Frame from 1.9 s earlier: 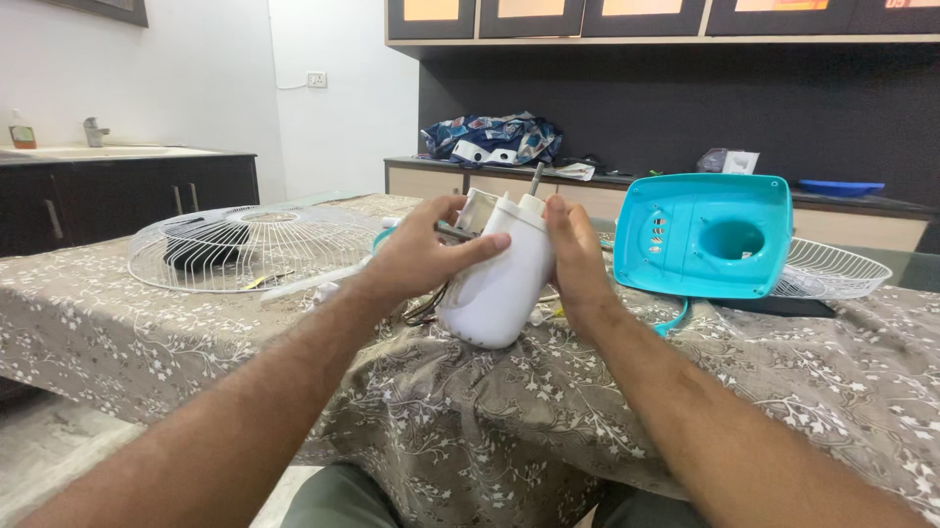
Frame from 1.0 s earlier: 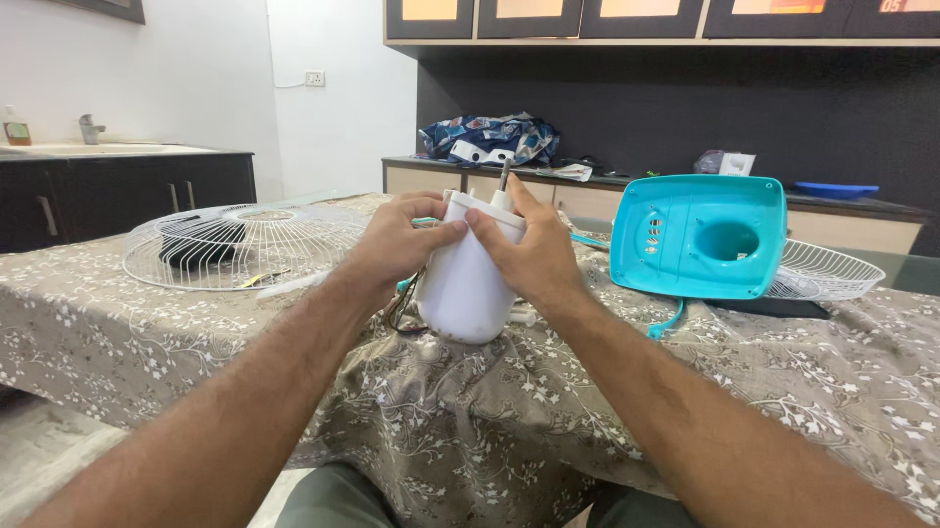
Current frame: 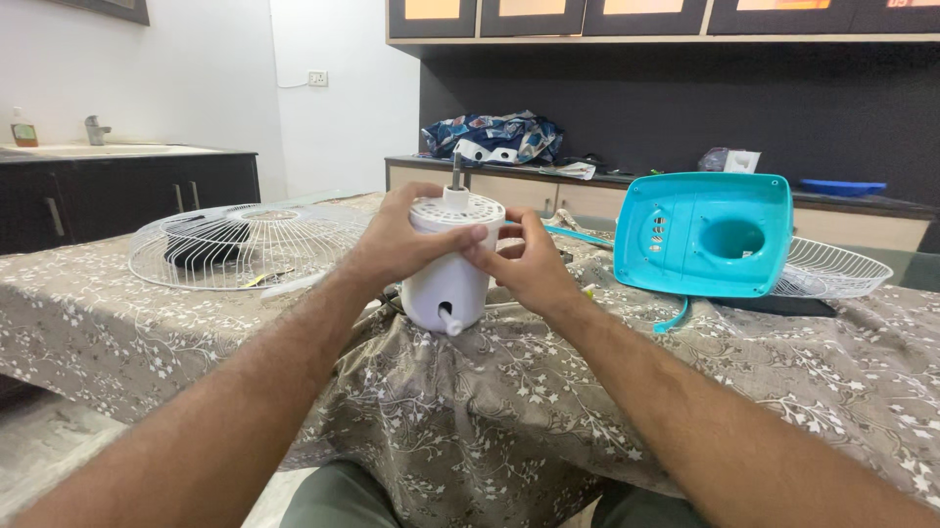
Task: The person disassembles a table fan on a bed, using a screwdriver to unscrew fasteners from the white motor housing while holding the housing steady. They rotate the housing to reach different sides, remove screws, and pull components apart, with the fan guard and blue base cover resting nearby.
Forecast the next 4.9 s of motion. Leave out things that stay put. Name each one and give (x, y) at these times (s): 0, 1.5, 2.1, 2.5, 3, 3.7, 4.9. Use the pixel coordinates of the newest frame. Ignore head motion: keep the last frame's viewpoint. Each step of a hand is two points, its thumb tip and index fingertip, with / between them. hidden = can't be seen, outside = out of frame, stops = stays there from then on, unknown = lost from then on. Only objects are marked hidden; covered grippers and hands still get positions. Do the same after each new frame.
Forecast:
white fan motor housing: (448, 265) (445, 258) (462, 252) (470, 254) (467, 263) (496, 251) (503, 265)
bundle of motor wires: (403, 304) (403, 304) (403, 304) (403, 304) (403, 304) (403, 304) (397, 227)
left hand: (476, 235)/(433, 196) (463, 247)/(461, 207) (444, 232)/(410, 184) (475, 241)/(430, 187) (478, 242)/(447, 207) (441, 227)/(425, 200) (359, 210)/(342, 206)
right hand: (470, 248)/(499, 215) (439, 267)/(492, 202) (468, 273)/(515, 192) (461, 267)/(522, 186) (476, 252)/(477, 208) (498, 256)/(543, 192) (514, 273)/(527, 227)

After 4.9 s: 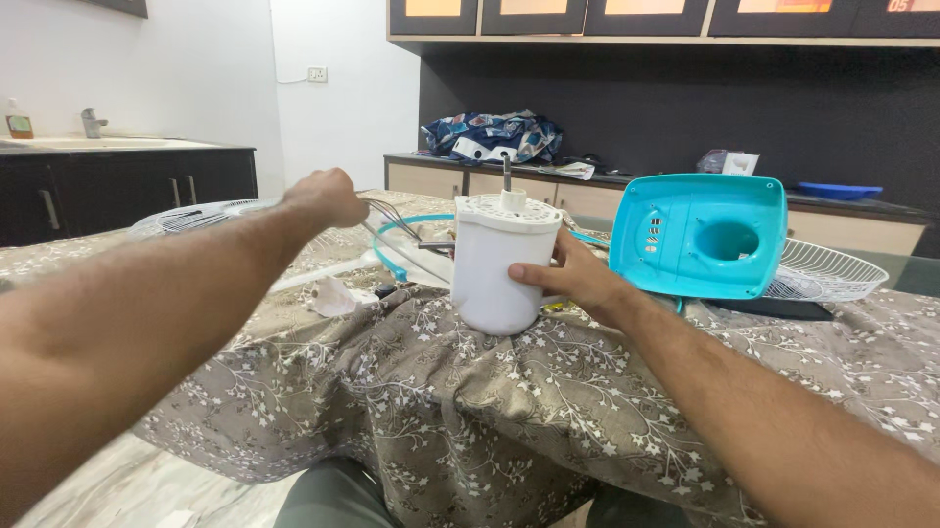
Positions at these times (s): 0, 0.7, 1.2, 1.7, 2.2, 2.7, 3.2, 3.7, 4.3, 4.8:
white fan motor housing: (502, 264) (559, 253) (638, 267) (637, 267) (639, 266) (635, 265) (603, 239) (517, 257) (492, 272) (491, 269)
bundle of motor wires: (397, 224) (541, 262) stops
left hand: (359, 208)/(341, 204) (445, 277)/(426, 248) (558, 422)/(564, 366) (540, 377)/(529, 374) (594, 378)/(592, 365) (526, 304)/(520, 313) (482, 334)/(478, 311) (460, 345)/(443, 312) (494, 261)/(439, 198) (493, 255)/(442, 200)
right hand: (514, 272)/(527, 225) (569, 255)/(584, 221) (660, 264)/(659, 243) (656, 265)/(661, 239) (656, 263)/(659, 240) (651, 264)/(656, 240) (620, 236)/(628, 210) (528, 249)/(538, 218) (513, 268)/(520, 224) (538, 338)/(550, 325)

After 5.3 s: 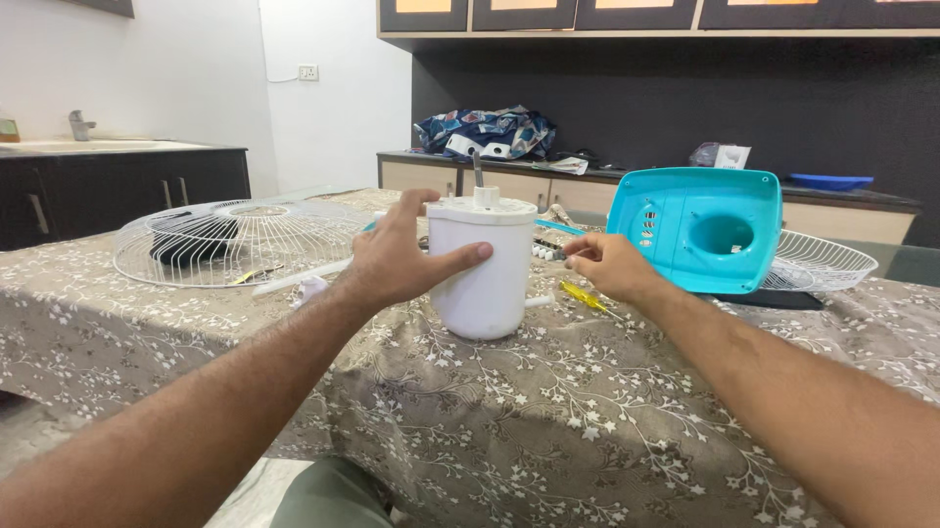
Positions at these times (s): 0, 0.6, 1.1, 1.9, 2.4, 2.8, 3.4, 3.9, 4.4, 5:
white fan motor housing: (480, 268) (480, 260) (501, 246) (502, 246) (498, 256) (494, 246) (489, 240) (474, 248) stops
left hand: (481, 251)/(430, 199) (495, 167)/(484, 179) (507, 175)/(501, 187) (505, 189)/(511, 196) (526, 191)/(520, 195) (444, 202)/(439, 227) (461, 229)/(480, 274) (450, 236)/(457, 267) (450, 246)/(446, 273) (449, 243)/(439, 278)
right hand: (570, 262)/(565, 253) (534, 227)/(540, 207) (485, 273)/(532, 187) (492, 281)/(534, 192) (511, 220)/(526, 204) (515, 210)/(519, 205) (497, 207)/(502, 203) (477, 223)/(476, 205) (474, 242)/(473, 213) (471, 243)/(472, 222)

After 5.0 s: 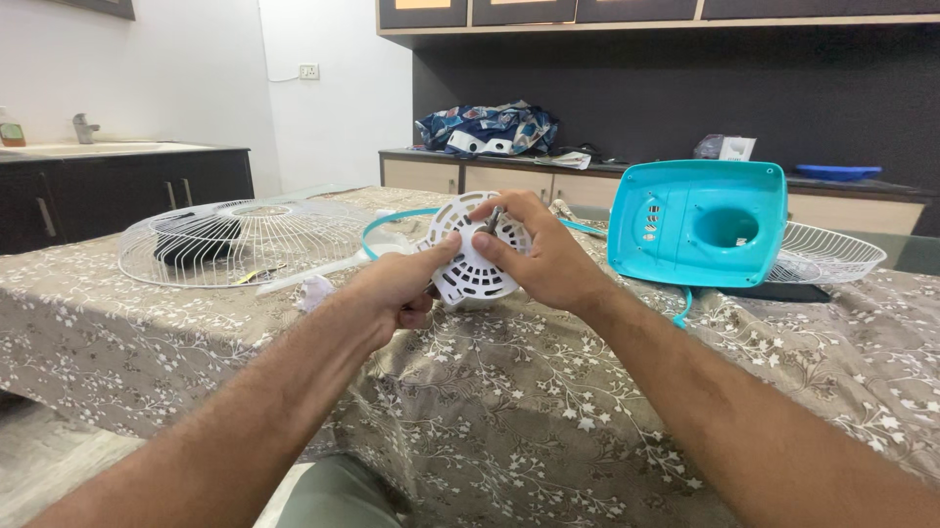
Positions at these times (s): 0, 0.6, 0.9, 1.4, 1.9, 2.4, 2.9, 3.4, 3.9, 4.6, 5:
right hand: (475, 240)/(476, 219) (482, 245)/(482, 227) (486, 243)/(485, 227) (485, 238)/(485, 225) (490, 239)/(487, 225) (495, 254)/(484, 211) (494, 280)/(485, 220) (491, 279)/(482, 217) (506, 263)/(508, 183) (560, 254)/(542, 206) (618, 265)/(597, 261)

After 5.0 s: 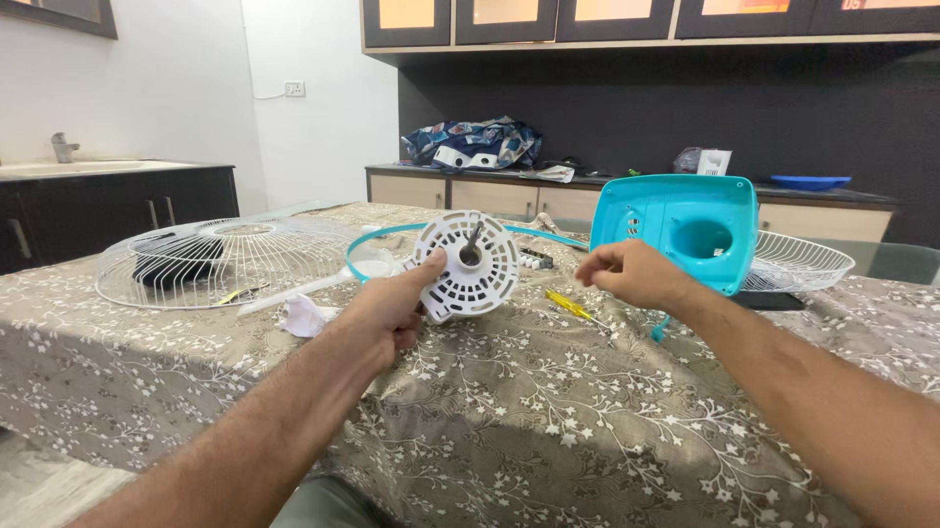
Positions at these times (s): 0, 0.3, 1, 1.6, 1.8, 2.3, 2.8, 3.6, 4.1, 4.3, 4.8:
small metal screw: hidden hidden hidden (598, 231) (575, 219) (468, 274) (451, 273) (451, 271) hidden hidden hidden
right hand: (598, 278)/(578, 275) (621, 307)/(604, 318) (613, 324)/(602, 328) (609, 231)/(599, 236) (591, 218)/(577, 219) (471, 286)/(474, 280) (454, 284)/(461, 274) (453, 284)/(462, 266) (450, 273)/(463, 258) (460, 273)/(466, 250) (464, 282)/(460, 259)

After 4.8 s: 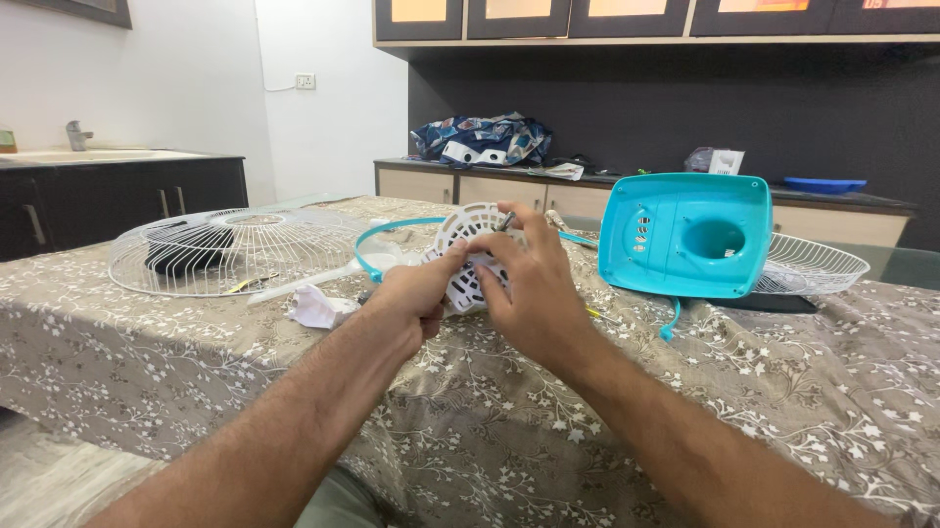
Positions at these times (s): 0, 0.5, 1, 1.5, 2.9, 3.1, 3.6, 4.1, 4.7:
yellow screwdriver: (592, 311) (592, 311) (556, 293) (566, 284) (507, 217) (507, 217) (499, 213) (497, 216) (499, 220)
right hand: (477, 272)/(474, 250) (560, 238)/(562, 228) (553, 305)/(572, 307) (563, 297)/(571, 300) (504, 222)/(509, 187) (491, 224)/(497, 197) (489, 213)/(511, 195) (492, 225)/(510, 202) (484, 235)/(509, 213)

